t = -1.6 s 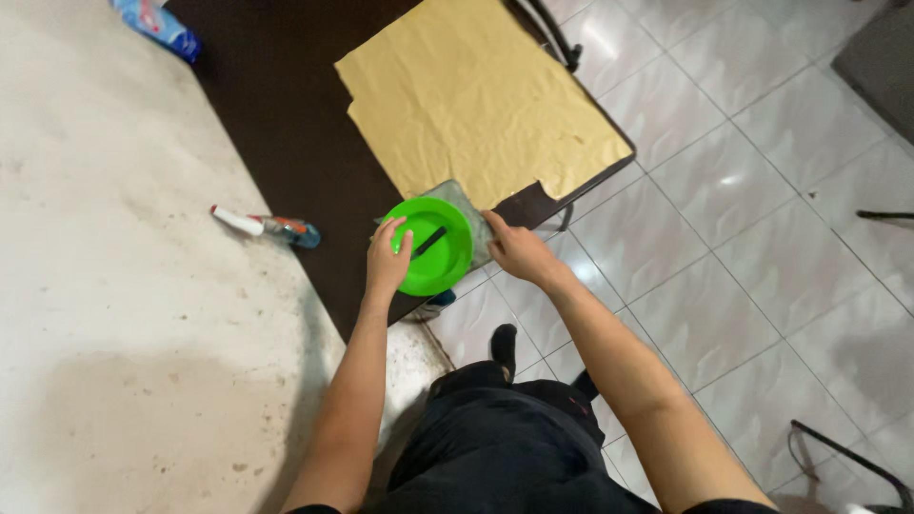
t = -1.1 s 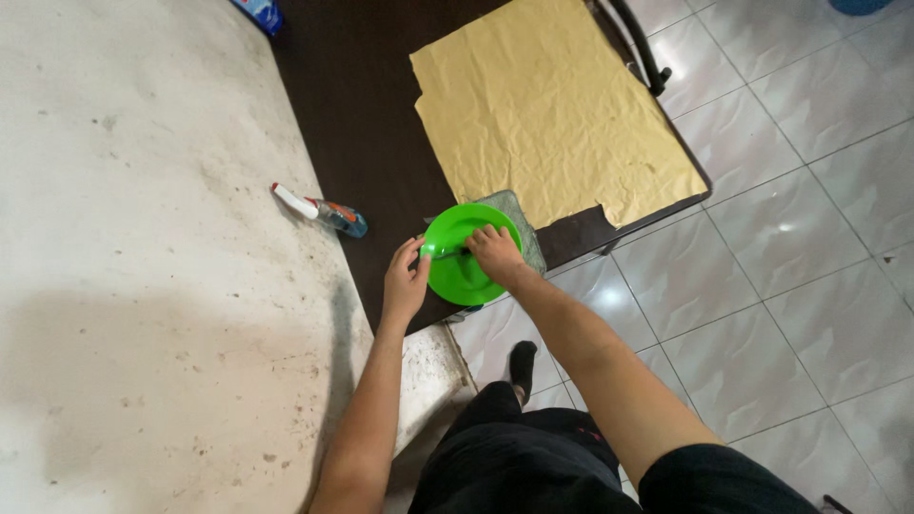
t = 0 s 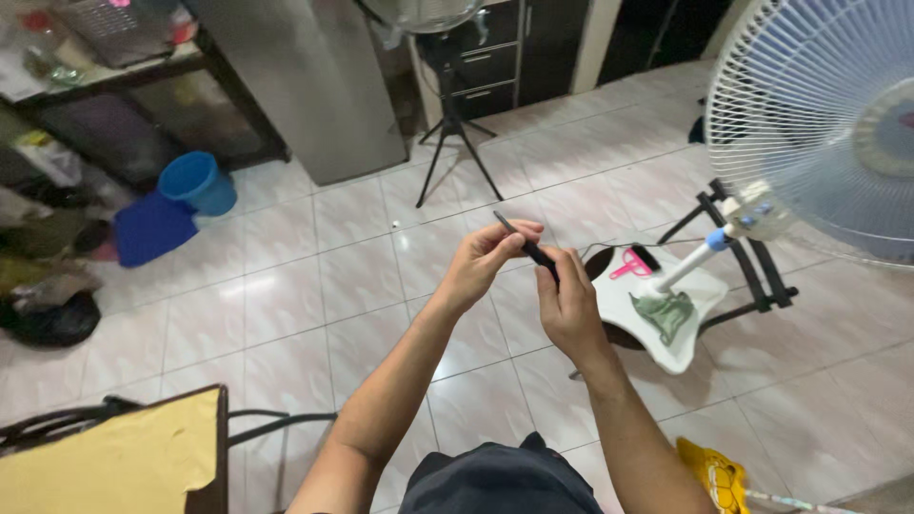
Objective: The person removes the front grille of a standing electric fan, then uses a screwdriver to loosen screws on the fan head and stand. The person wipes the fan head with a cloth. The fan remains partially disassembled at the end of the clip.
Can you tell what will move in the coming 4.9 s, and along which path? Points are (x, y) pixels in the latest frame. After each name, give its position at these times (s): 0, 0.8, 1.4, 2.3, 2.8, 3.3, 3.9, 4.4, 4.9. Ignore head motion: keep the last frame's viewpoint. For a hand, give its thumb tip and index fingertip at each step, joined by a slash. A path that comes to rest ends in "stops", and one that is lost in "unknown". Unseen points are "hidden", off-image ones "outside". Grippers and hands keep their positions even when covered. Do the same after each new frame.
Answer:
black-handled screwdriver: (528, 247) (804, 28) (824, 16) outside outside outside outside outside outside
left hand: (519, 239)/(535, 240) outside outside outside unknown
right hand: (542, 270)/(537, 259) (785, 44)/(809, 32) outside outside outside outside outside outside outside

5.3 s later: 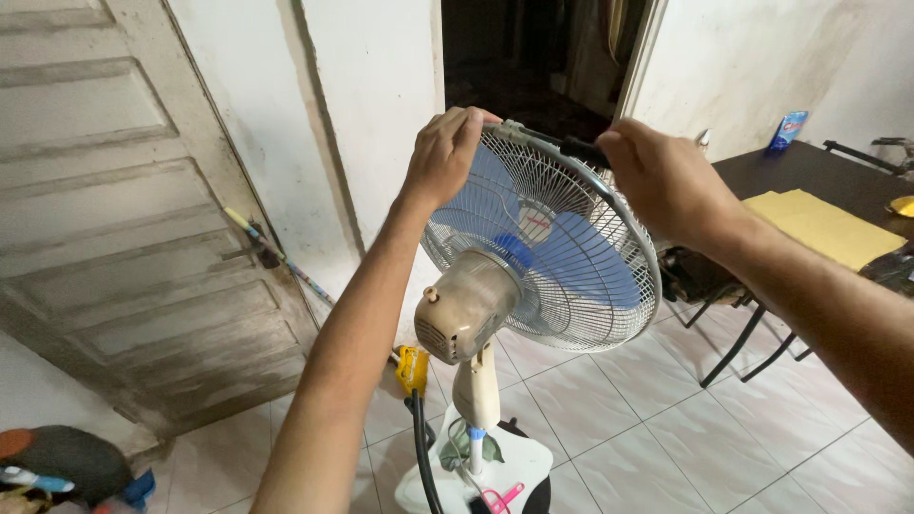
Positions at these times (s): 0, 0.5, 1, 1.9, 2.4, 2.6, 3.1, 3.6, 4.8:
right hand: (607, 146)/(606, 138) (607, 142)/(610, 142) (599, 165)/(612, 148) (606, 161)/(588, 122) (599, 174)/(600, 138) (593, 171)/(609, 152) (615, 170)/(593, 136) (618, 166)/(605, 125) (617, 171)/(604, 135)

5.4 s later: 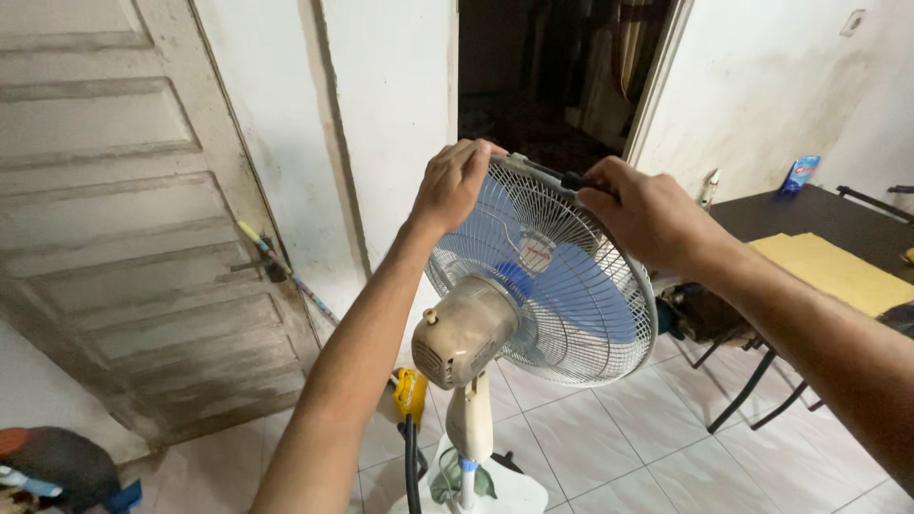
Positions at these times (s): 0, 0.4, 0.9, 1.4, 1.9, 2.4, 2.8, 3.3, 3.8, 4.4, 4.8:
right hand: (589, 193)/(593, 167) (594, 210)/(574, 168) (591, 185)/(592, 166) (586, 213)/(577, 169) (607, 221)/(587, 169) (593, 199)/(597, 179) (595, 216)/(595, 173) (604, 183)/(608, 183) (602, 206)/(612, 192) (616, 200)/(590, 166) (596, 196)/(608, 182)

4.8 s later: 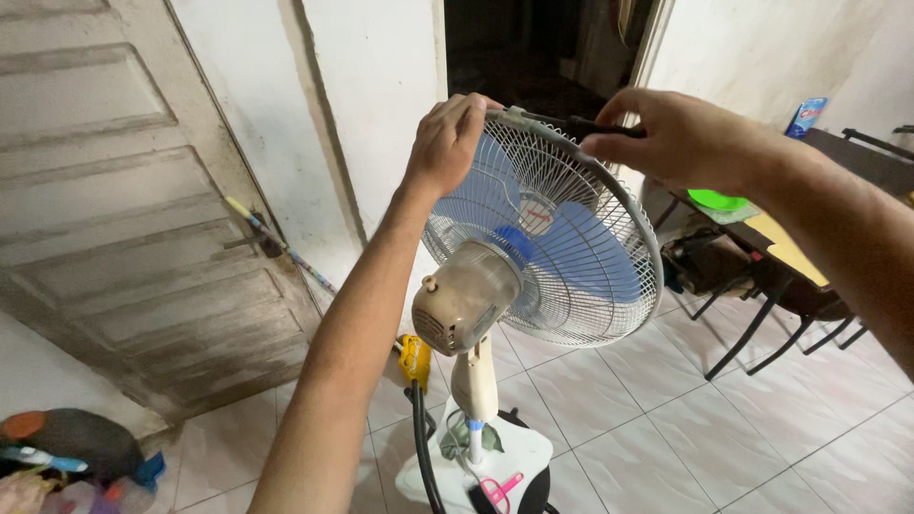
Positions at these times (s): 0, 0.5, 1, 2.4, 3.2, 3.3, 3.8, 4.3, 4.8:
black-handled screwdriver: (577, 127) (575, 135) (570, 125) (583, 122) (557, 278) (554, 295) (542, 371) (534, 380) (523, 365)
left hand: (478, 98)/(495, 112) (480, 101)/(497, 113) (473, 102)/(492, 114) (481, 100)/(497, 110) (444, 121)/(448, 109) (420, 175)/(430, 155) (459, 366)/(421, 320) (499, 352)/(487, 343) (496, 351)/(480, 340)
right hand: (599, 146)/(612, 130) (599, 153)/(616, 150) (610, 141)/(610, 115) (590, 138)/(613, 131) unknown

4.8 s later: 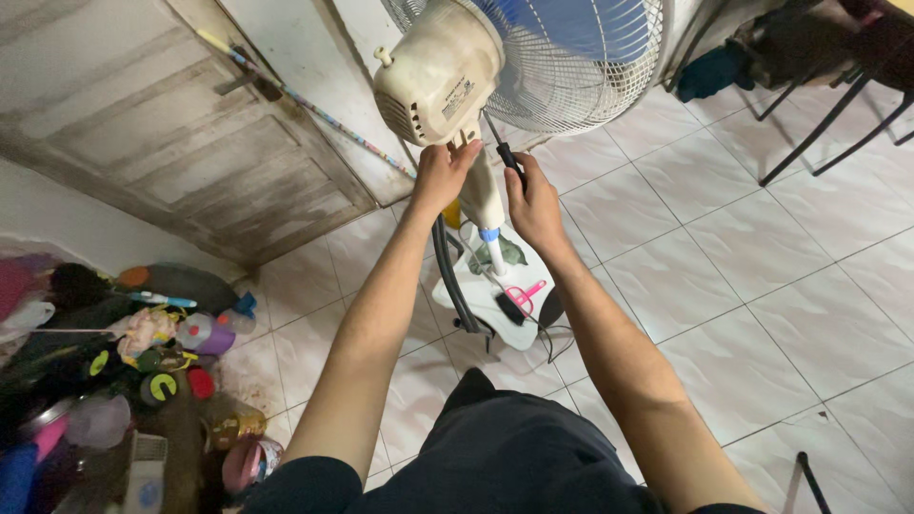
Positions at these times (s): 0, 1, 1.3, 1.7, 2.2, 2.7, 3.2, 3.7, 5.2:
black-handled screwdriver: (504, 151) (521, 128) (518, 132) (517, 131) (516, 132) (526, 136) (521, 136) (517, 135) (513, 122)
right hand: (507, 170)/(511, 155) (529, 154)/(534, 125) (524, 152)/(533, 126) (524, 150)/(532, 128) (524, 152)/(531, 133) (529, 151)/(534, 141) (527, 152)/(531, 140) (520, 153)/(529, 145) (516, 138)/(528, 141)

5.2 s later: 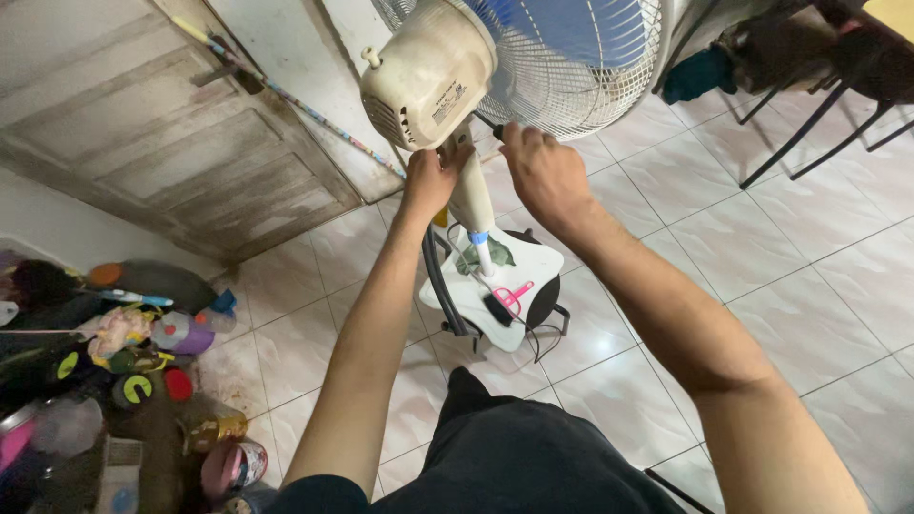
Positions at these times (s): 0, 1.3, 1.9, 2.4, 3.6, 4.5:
black-handled screwdriver: (498, 131) (510, 144) stops
left hand: (470, 149)/(452, 134) (467, 162)/(462, 146) (465, 160)/(459, 144) (466, 163)/(460, 146) (465, 165)/(460, 151) (459, 182)/(454, 150)
right hand: (501, 148)/(513, 150) (513, 145)/(523, 150) (513, 144)/(519, 151) (510, 159)/(524, 150) (513, 164)/(522, 158) (530, 136)/(517, 170)

